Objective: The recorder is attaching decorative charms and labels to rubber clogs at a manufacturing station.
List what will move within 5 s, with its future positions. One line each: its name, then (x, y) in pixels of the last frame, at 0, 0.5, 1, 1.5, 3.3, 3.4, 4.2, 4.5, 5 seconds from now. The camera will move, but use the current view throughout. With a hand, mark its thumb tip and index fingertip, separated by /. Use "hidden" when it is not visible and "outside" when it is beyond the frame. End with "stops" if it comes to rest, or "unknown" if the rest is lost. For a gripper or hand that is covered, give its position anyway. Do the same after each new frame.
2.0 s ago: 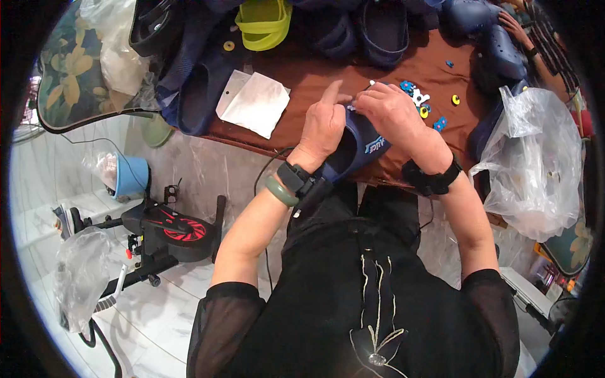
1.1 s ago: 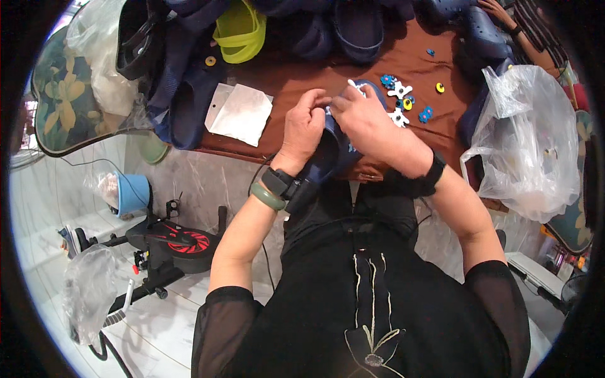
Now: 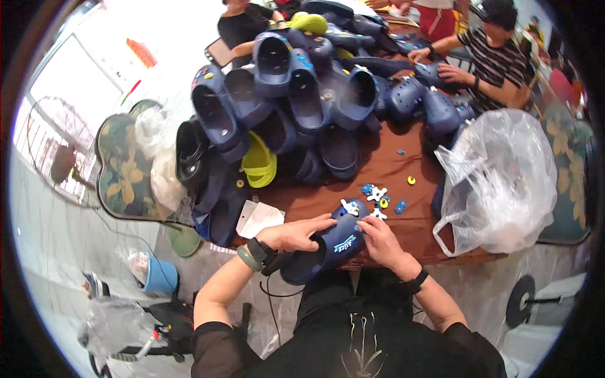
navy clog with Alice label: (326, 244) (342, 140) (344, 97) (365, 115) (368, 143) stops
navy clog with holes: (441, 112) (441, 112) (441, 112) (430, 119) (344, 231) (345, 232) (334, 237) stops
white bunny charm with yellow detail: (377, 194) (377, 194) (377, 194) (377, 194) (380, 191) (379, 191) (373, 207) (376, 208) (382, 211)
left hand: (316, 241)/(334, 220) (302, 129)/(328, 110) (312, 96)/(324, 67) (379, 164)/(391, 151) (322, 230)/(333, 212) (322, 231)/(332, 213) (339, 227)/(340, 218) stops
right hand: (367, 237)/(359, 223) (411, 223)/(407, 207) (428, 173)/(436, 153) (432, 115)/(457, 118) (381, 194)/(380, 186) (381, 195)/(381, 187) (376, 212)/(374, 203) (382, 224)/(370, 215) (384, 217)/(379, 208)

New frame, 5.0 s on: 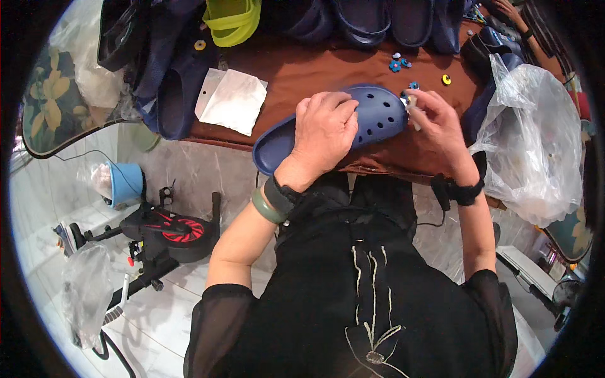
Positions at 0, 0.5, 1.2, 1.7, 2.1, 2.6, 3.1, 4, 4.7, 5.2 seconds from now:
navy clog with holes: (336, 128) (332, 128) (329, 130) (300, 166) (344, 130) (362, 151) (337, 120) (349, 116) (334, 120) (324, 124)
white bunny charm with yellow detail: (407, 104) (392, 106) (385, 101) (381, 83) (357, 8) (414, 97) (391, 71) (381, 83) (377, 93) (379, 94)
left hand: (353, 115)/(355, 104) (353, 117)/(356, 106) (336, 127)/(314, 102) (263, 139)/(274, 105) (217, 132)/(237, 69) (400, 156)/(391, 125) (288, 97)/(289, 87) (363, 120)/(352, 94) (354, 121)/(355, 105) (356, 121)/(356, 105)
right hand: (410, 113)/(405, 98) (401, 119)/(398, 111) (387, 112)/(383, 98) (249, 263)/(239, 217) (392, 22)/outside (414, 105)/(409, 92) (389, 77)/(387, 66) (382, 87)/(381, 83) (379, 103)/(381, 86) (396, 106)/(386, 89)

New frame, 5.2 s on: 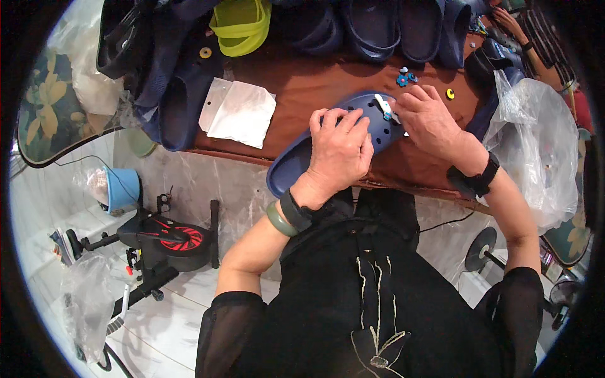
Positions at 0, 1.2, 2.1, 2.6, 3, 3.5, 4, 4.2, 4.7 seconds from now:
white bunny charm with yellow detail: (387, 109) (388, 116) (389, 113) (404, 103) (390, 111) (387, 109) (391, 108) (390, 110) (391, 116)
left hand: (366, 137)/(366, 121) (366, 138)/(369, 125) (364, 138)/(369, 127) (364, 136)/(369, 125) (368, 139)/(372, 128) (369, 141)/(374, 132) (365, 138)/(370, 129) stops
right hand: (403, 121)/(394, 104) (385, 114)/(387, 105) (392, 125)/(389, 106) (412, 103)/(406, 103) (406, 130)/(397, 112) (402, 158)/(398, 139) (396, 111)/(396, 102) (393, 116)/(392, 109) (408, 106)/(402, 99)

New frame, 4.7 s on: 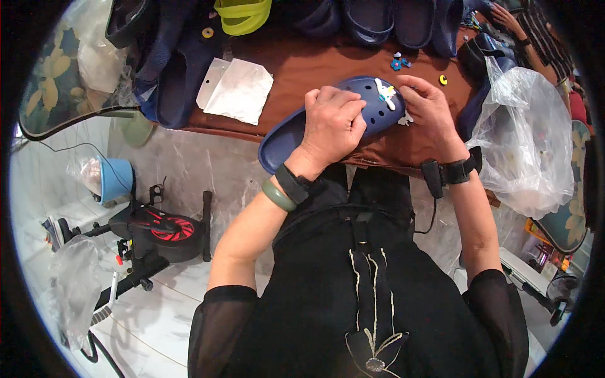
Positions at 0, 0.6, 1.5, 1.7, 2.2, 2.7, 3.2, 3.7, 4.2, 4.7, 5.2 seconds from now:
white bunny charm with blue hat: (406, 119) (404, 120) (377, 118) (373, 120) (368, 112) (369, 117) (366, 122) (377, 115) (373, 115) (369, 114) hidden
blue flower charm: (426, 107) (426, 107) (426, 107) (426, 107) (426, 107) (426, 107) (426, 107) (423, 109) (394, 85) hidden hidden
left hand: (358, 116)/(362, 108) (345, 106)/(344, 84) (343, 108)/(346, 97) (342, 106)/(346, 96) (343, 102)/(346, 93) (344, 108)/(346, 97) (342, 111)/(344, 96) (341, 111)/(344, 91) (347, 115)/(314, 74) (352, 114)/(320, 74) (350, 115)/(322, 76)
right hand: (402, 88)/(397, 83) (398, 123)/(403, 107) (381, 121)/(383, 117) (379, 127)/(378, 117) (370, 124)/(371, 110) (375, 121)/(377, 113) (367, 120)/(364, 118) (426, 107)/(430, 95) (397, 88)/(393, 84) (349, 87)/(349, 82) (340, 99)/(342, 93)

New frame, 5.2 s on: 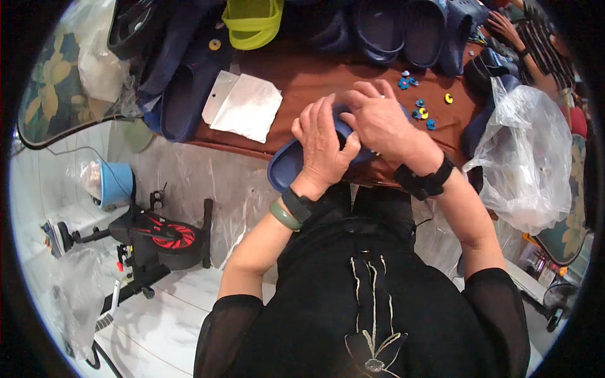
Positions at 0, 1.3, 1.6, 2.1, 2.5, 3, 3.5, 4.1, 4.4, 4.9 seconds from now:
yellow round charm: (423, 113) (430, 104) (339, 111) (338, 113) (336, 115) (337, 122) (339, 116) (341, 110) (342, 106) (344, 123)
right hand: (348, 120)/(350, 112) (425, 111)/(427, 100) (348, 116)/(339, 105) (346, 131)/(329, 116) (356, 122)/(338, 112) (342, 149)/(341, 120) (337, 132)/(333, 120) (331, 128)/(330, 121) (346, 109)/(344, 105) (357, 127)/(350, 120)

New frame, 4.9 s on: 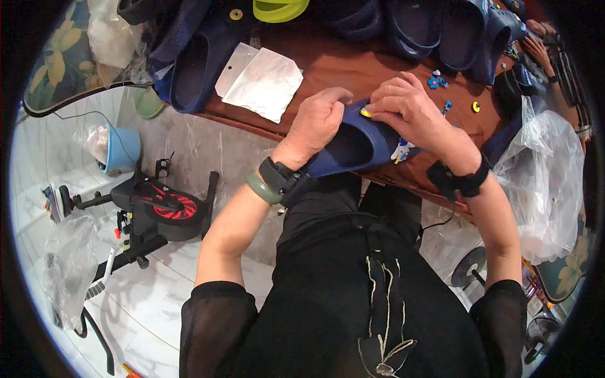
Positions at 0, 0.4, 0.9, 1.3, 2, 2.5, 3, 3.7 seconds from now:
navy clog with holes: (361, 142) (360, 140) (373, 126) (358, 136) hidden outside outside outside
white bunny charm with yellow detail: (422, 117) (422, 117) (420, 112) (406, 113) hidden hidden hidden hidden
white bunny charm with blue hat: (403, 151) (401, 145) (399, 138) (387, 137) hidden hidden hidden hidden
blue flower charm: hidden hidden (380, 98) (366, 102) hidden hidden hidden hidden
yellow round charm: (366, 112) (363, 126) (362, 102) (351, 108) hidden hidden hidden hidden
left hand: (337, 102)/(348, 95) (344, 99)/(349, 92) (333, 89)/(341, 90) (317, 135)/(317, 119) outside outside (455, 46)/(453, 31) (196, 226)/(211, 227)
right hand: (379, 119)/(372, 110) (378, 139)/(368, 129) (448, 144)/(446, 132) (423, 188)/(421, 182) (421, 188)/(421, 182) (435, 216)/(437, 209) (544, 239)/(553, 223) (446, 375)/(444, 359)

